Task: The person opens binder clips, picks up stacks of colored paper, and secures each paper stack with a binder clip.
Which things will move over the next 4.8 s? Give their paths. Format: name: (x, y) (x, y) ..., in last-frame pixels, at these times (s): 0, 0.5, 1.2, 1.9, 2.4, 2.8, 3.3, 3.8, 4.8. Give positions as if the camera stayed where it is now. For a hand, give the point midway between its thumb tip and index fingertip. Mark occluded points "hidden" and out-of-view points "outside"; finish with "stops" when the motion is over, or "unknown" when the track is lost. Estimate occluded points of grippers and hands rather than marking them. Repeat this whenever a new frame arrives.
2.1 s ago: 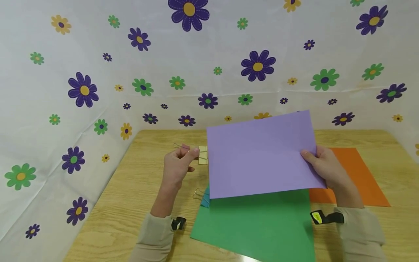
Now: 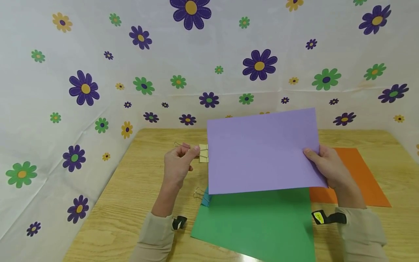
yellow binder clip: (204, 153) (204, 152) (204, 153) (208, 153) (208, 153) (208, 153) (212, 155) (213, 163) (208, 151)
left hand: (190, 151) (191, 150) (188, 150) (191, 151) (192, 151) (194, 152) (197, 154) (200, 163) (196, 153)

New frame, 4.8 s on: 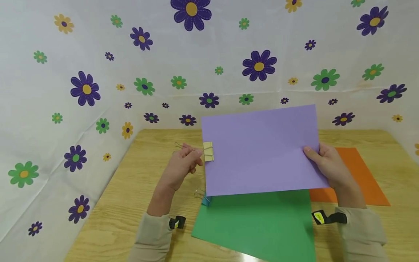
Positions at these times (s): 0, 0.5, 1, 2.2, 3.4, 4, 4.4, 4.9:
purple paper stack: (263, 151) (263, 152) (261, 153) (256, 153) (256, 150) (254, 152) (252, 155) (252, 157)
right hand: (289, 146) (290, 145) (289, 145) (288, 150) (288, 145) (284, 148) (281, 150) (279, 151)

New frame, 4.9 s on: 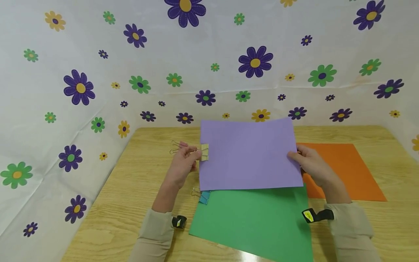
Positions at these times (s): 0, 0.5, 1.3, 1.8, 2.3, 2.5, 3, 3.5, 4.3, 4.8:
purple paper stack: (249, 154) (248, 156) (247, 157) (247, 159) (248, 159) (247, 158) (248, 153) (252, 141) (252, 141) (246, 144)
yellow binder clip: (204, 152) (204, 154) (203, 154) (204, 155) (204, 155) (204, 155) (207, 146) (209, 134) stops
left hand: (194, 148) (194, 150) (193, 150) (193, 151) (194, 152) (194, 150) (196, 140) (198, 130) (200, 133) (199, 134)
right hand: (276, 149) (276, 151) (275, 154) (275, 155) (274, 156) (274, 156) (275, 155) (281, 147) (278, 149) (265, 172)

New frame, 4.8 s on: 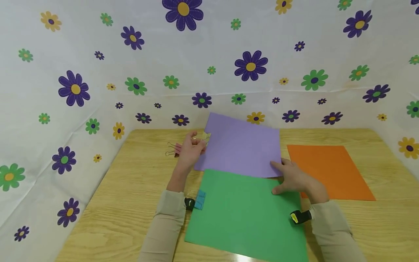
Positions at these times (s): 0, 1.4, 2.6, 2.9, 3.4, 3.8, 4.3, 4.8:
left hand: (195, 136) (195, 142) (187, 149) (184, 154) (182, 155) (180, 149) (174, 148) (175, 150)
right hand: (260, 173) (258, 170) (259, 171) (259, 171) (260, 164) (266, 161) (292, 157) (311, 165)

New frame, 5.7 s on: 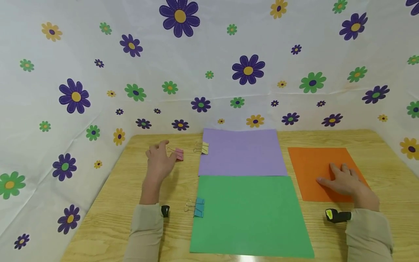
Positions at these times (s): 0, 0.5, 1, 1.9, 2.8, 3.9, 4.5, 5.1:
pink binder clip: (179, 154) (179, 155) (175, 156) (169, 160) (167, 160) (173, 169) (179, 169) (180, 172)
left hand: (168, 147) (174, 154) (173, 156) (168, 160) (159, 157) (159, 165) (168, 161) (170, 162)

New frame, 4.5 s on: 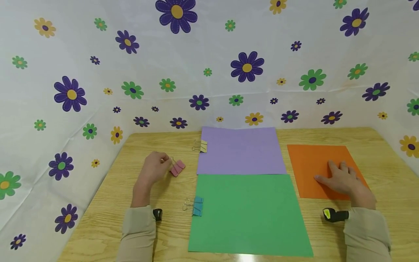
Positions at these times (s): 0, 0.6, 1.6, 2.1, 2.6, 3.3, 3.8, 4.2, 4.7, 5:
pink binder clip: (177, 168) (178, 171) (177, 168) (178, 170) (177, 168) (178, 171) (174, 161) (176, 162) (174, 158) (175, 152)
left hand: (166, 160) (168, 160) (165, 164) (165, 168) (165, 167) (168, 162) (162, 158) (163, 161) (163, 157) (166, 153)

